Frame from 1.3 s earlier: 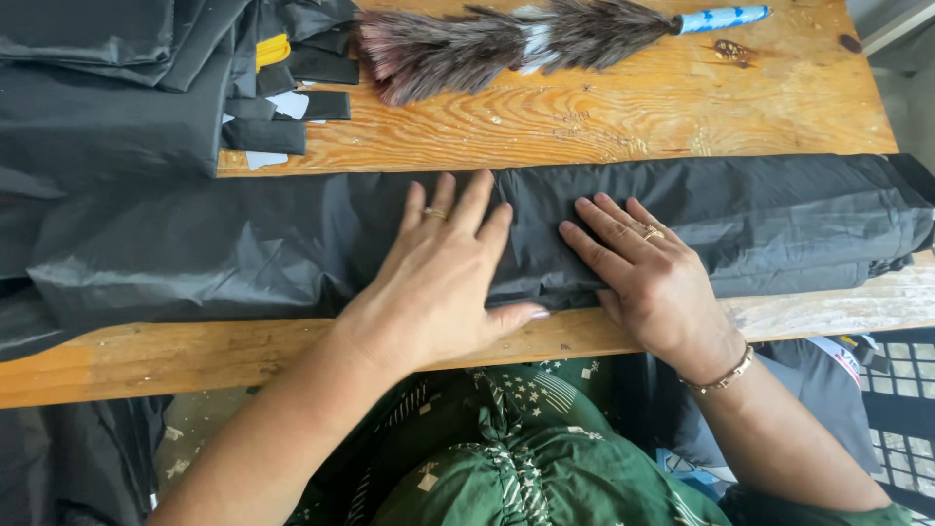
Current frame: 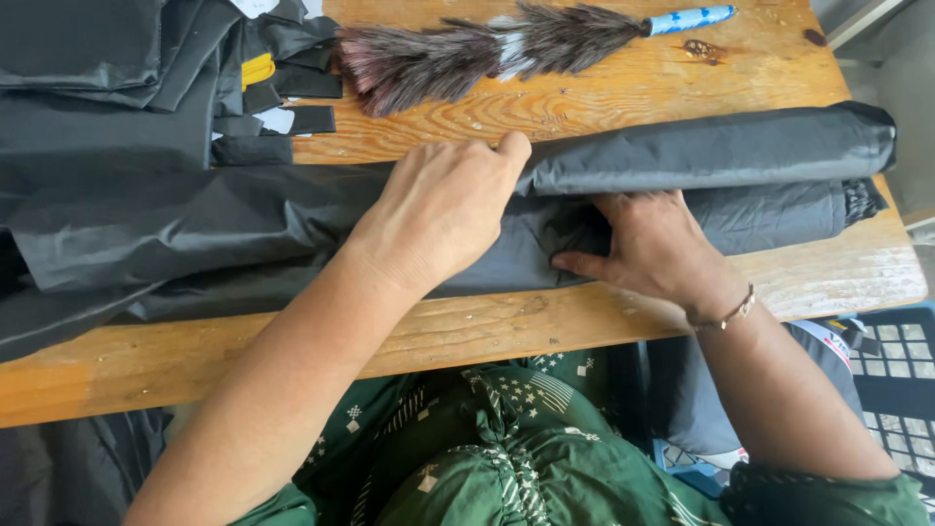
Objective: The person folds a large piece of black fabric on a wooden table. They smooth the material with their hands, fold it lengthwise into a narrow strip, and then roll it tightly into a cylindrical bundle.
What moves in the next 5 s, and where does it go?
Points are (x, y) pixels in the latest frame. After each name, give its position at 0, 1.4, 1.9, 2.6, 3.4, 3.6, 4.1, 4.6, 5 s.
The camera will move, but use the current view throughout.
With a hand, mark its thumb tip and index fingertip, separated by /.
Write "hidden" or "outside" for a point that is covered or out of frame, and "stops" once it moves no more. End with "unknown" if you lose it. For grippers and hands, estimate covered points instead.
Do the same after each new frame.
long folded black fabric: (467, 222) (475, 207) (469, 204) (465, 203) (465, 210) (469, 223) (455, 234) (459, 233) (471, 230)
left hand: (476, 183)/(499, 171) (468, 190)/(481, 159) (494, 206)/(479, 158) (487, 183)/(525, 135) (500, 227)/(531, 193) (500, 252)/(525, 212) (424, 261)/(444, 213) (563, 247)/(533, 158) (490, 218)/(416, 153)
right hand: (549, 261)/(584, 205) (565, 193)/(588, 192) (564, 294)/(586, 217) (524, 262)/(536, 186) (584, 260)/(593, 216) (534, 203)/(542, 124) (532, 234)/(552, 156) (531, 232)/(548, 156) (538, 240)/(566, 156)

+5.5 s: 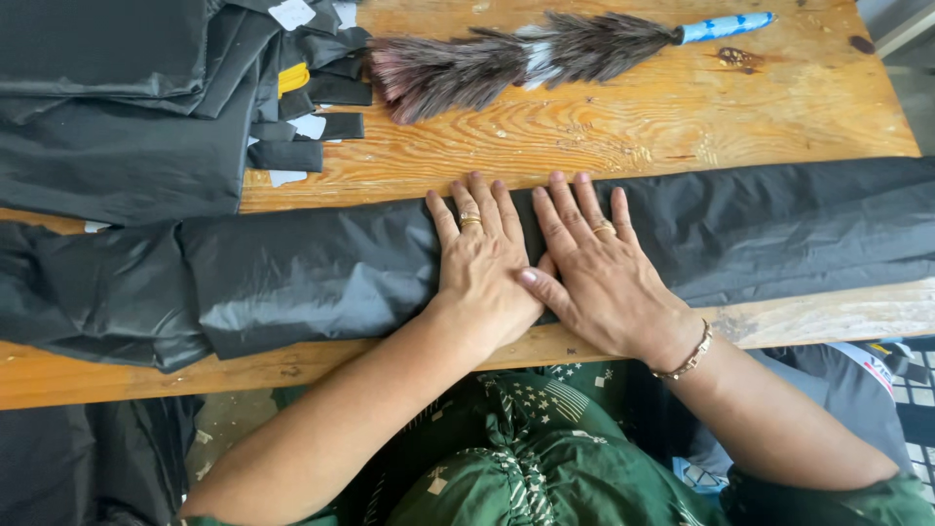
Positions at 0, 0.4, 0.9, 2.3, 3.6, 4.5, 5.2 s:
long folded black fabric: (541, 251) (551, 255) (565, 256) (662, 246) (677, 237) (669, 239) (669, 254)
left hand: (551, 253)/(497, 182) (519, 273)/(462, 189) (479, 328)/(485, 234) (518, 234)/(530, 204) (478, 220)/(470, 211) (485, 276)/(490, 249) (516, 307)/(512, 295)
right hand: (521, 278)/(536, 193) (592, 267)/(627, 187) (635, 283)/(588, 239) (538, 299)/(570, 208) (577, 245)/(567, 203) (551, 249)/(549, 171) (549, 262)/(512, 192)

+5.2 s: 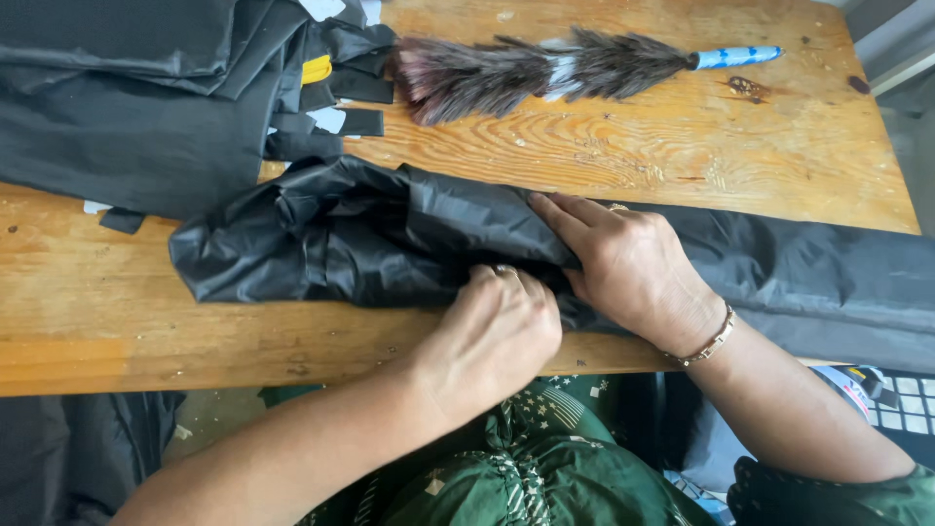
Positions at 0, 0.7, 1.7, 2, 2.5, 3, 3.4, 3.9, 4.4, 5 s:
long folded black fabric: (687, 272) (681, 274) (668, 270) (669, 271) (674, 268) (645, 266) (635, 269) stops
left hand: (530, 314)/(525, 303) (550, 280)/(509, 290) (393, 216)/(311, 173) (369, 217)/(309, 186) (551, 257)/(556, 195) (520, 263)/(510, 200) (481, 245)/(441, 172) (632, 298)/(599, 213) (463, 239)/(414, 175) (569, 275)/(533, 208)
right hand: (565, 272)/(535, 200) (551, 275)/(524, 236) (540, 283)/(529, 235) (552, 284)/(516, 250) (546, 288)/(543, 267) (673, 257)/(716, 198) (536, 318)/(577, 230) (561, 329)/(581, 247) (560, 322)/(590, 240) (560, 321)/(590, 240)

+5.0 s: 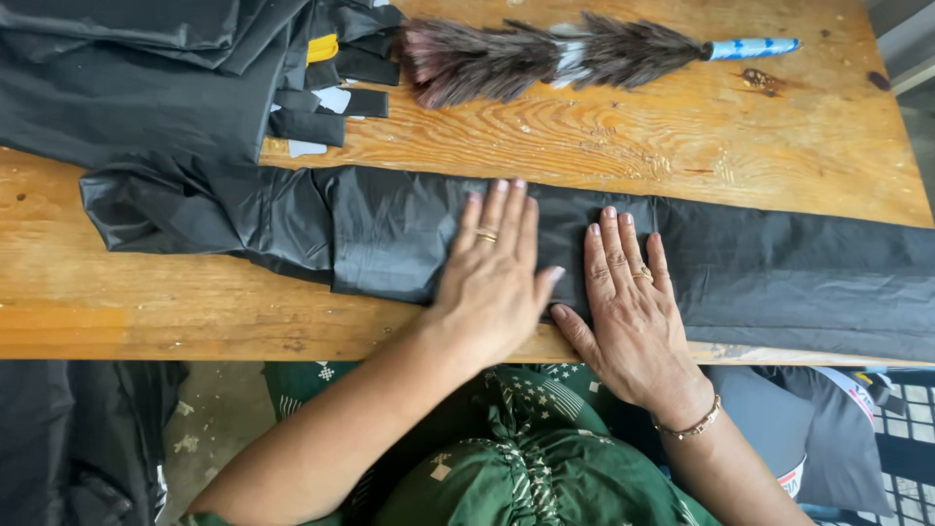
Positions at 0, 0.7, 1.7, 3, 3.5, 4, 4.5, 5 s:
long folded black fabric: (637, 264) (637, 201) (635, 193) (638, 191) (632, 193) (622, 188) stops
left hand: (566, 265)/(533, 196) (577, 205)/(535, 117) (532, 275)/(552, 165) (512, 234)/(534, 177) (514, 233)/(531, 177) (523, 274)/(522, 159) (390, 226)/(399, 171) (468, 280)/(497, 171)
right hand: (556, 311)/(589, 229) (553, 255)/(570, 174) (574, 271)/(568, 160) (556, 239)/(599, 147) (561, 221)/(583, 140) (533, 230)/(535, 150) (529, 244)/(532, 160) (530, 250)/(531, 166)

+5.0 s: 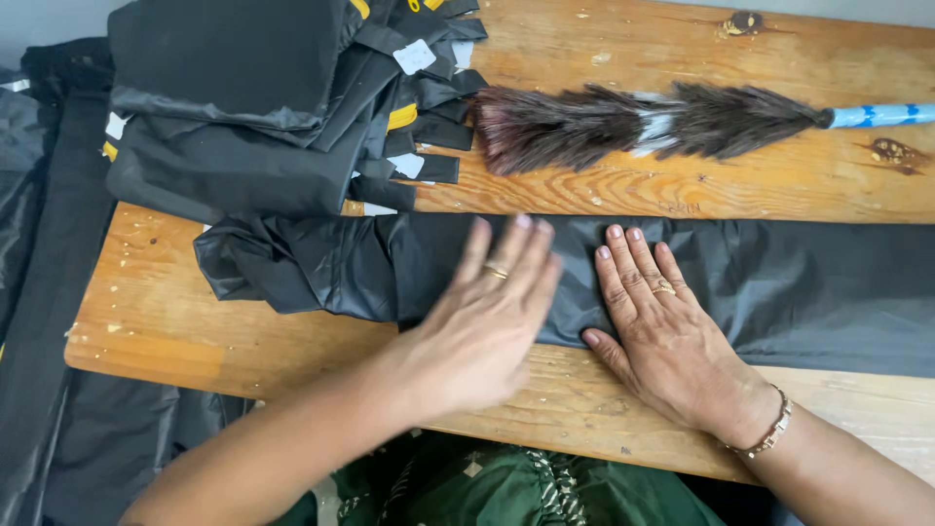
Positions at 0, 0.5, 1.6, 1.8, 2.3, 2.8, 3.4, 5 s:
long folded black fabric: (701, 289) (706, 295) (706, 302) (710, 300) (709, 300) (707, 309) (711, 298) (729, 308)
left hand: (520, 358)/(560, 256) (485, 278)/(446, 209) (512, 309)/(497, 247) (496, 364)/(473, 373) (365, 310)/(295, 299) (356, 277)/(316, 249) (323, 309)/(186, 214) (405, 285)/(400, 273)
right hand: (587, 338)/(597, 255) (588, 337)/(602, 253) (589, 350)/(599, 261) (596, 337)/(592, 269) (655, 286)/(643, 274) (659, 267)/(665, 289) (652, 269)/(646, 253) (666, 244)/(698, 283)

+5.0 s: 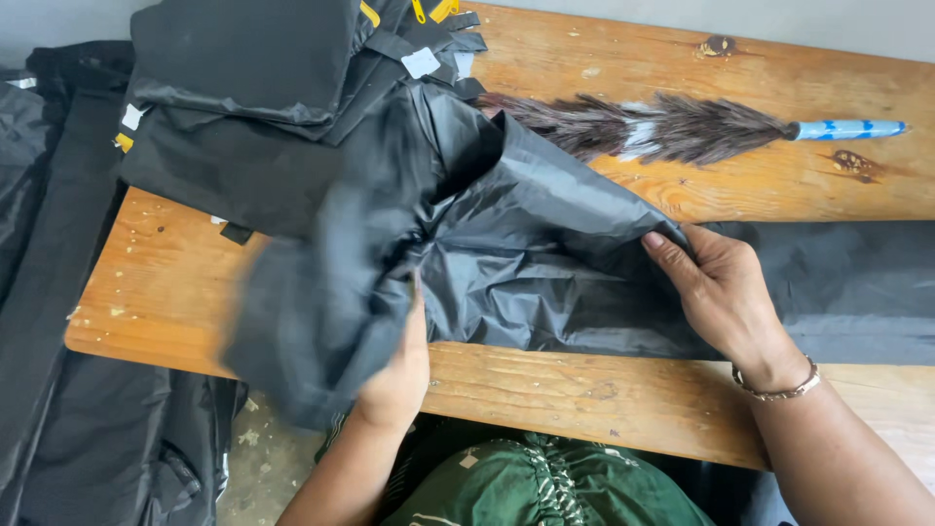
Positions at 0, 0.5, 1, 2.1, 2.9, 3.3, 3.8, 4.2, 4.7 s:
long folded black fabric: (709, 291) (731, 285) (723, 283) (723, 284) (722, 284) (716, 287) (707, 290) (713, 289) (716, 287)
left hand: (411, 268)/(407, 255) (453, 293)/(467, 287) (508, 318)/(490, 282) (499, 288)/(488, 300) (520, 290)/(513, 285) (525, 285)/(516, 296) (415, 258)/(362, 226) (488, 282)/(483, 276) (444, 249)/(422, 241)
right hand: (651, 239)/(680, 275) (587, 250)/(622, 185) (578, 234)/(594, 224) (529, 261)/(536, 223) (521, 260)/(502, 239) (523, 271)/(502, 249) (525, 265)/(513, 236) (513, 274)/(506, 242) (523, 263)/(514, 238)

